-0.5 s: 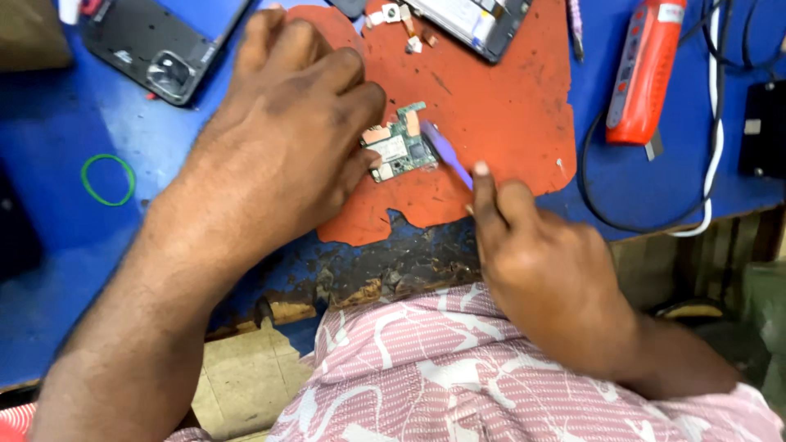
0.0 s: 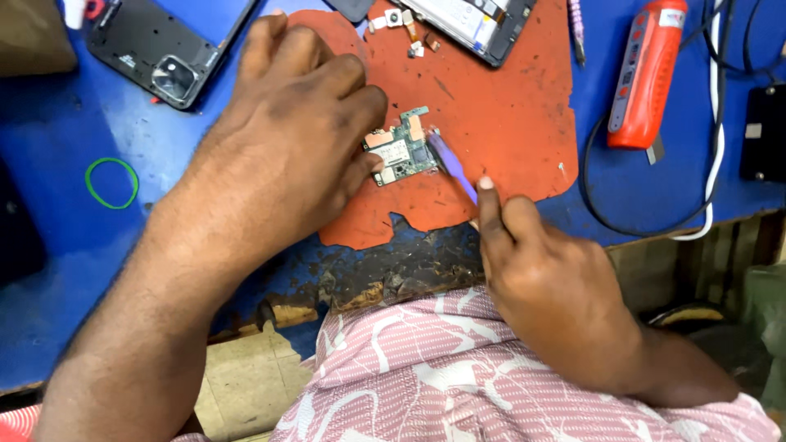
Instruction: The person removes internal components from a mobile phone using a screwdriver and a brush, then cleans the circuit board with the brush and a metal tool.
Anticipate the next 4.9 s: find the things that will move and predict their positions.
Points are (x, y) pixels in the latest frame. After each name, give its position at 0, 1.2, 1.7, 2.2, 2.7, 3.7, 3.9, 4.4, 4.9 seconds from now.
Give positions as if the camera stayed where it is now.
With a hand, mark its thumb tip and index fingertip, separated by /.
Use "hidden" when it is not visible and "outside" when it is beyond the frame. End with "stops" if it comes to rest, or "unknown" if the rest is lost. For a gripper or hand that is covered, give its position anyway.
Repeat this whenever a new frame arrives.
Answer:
purple toothbrush: (465, 183) (473, 144) (446, 162) (424, 172) (452, 171) (428, 170) (432, 174) (447, 158) (417, 165)
left hand: (370, 166)/(374, 119) (348, 199)/(351, 130) (321, 159)/(350, 130) (319, 158)/(350, 134) (325, 163)/(346, 146) (331, 162)/(353, 151) (341, 155)/(363, 145) (340, 155)/(370, 142) (343, 155)/(362, 141)
right hand: (481, 227)/(479, 173) (520, 147)/(497, 139) (495, 161)/(485, 155) (483, 182)/(475, 170) (480, 177)/(474, 171) (479, 167)/(480, 172) (474, 180)/(468, 176) (478, 167)/(474, 168) (479, 176)/(475, 176)

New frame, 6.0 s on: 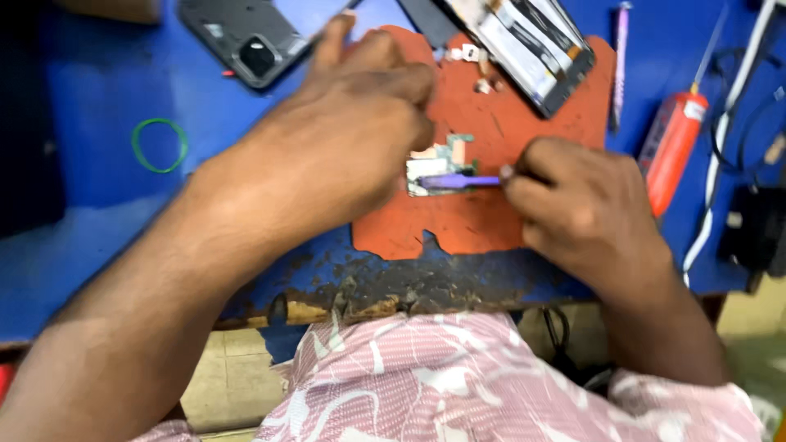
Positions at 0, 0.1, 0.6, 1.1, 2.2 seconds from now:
purple toothbrush: (488, 180) (463, 175) (501, 176) (481, 172) (498, 167)
right hand: (505, 186)/(510, 191) (509, 194)/(508, 193) (517, 175)/(529, 190) (530, 177)/(532, 187) (520, 164)/(526, 180)

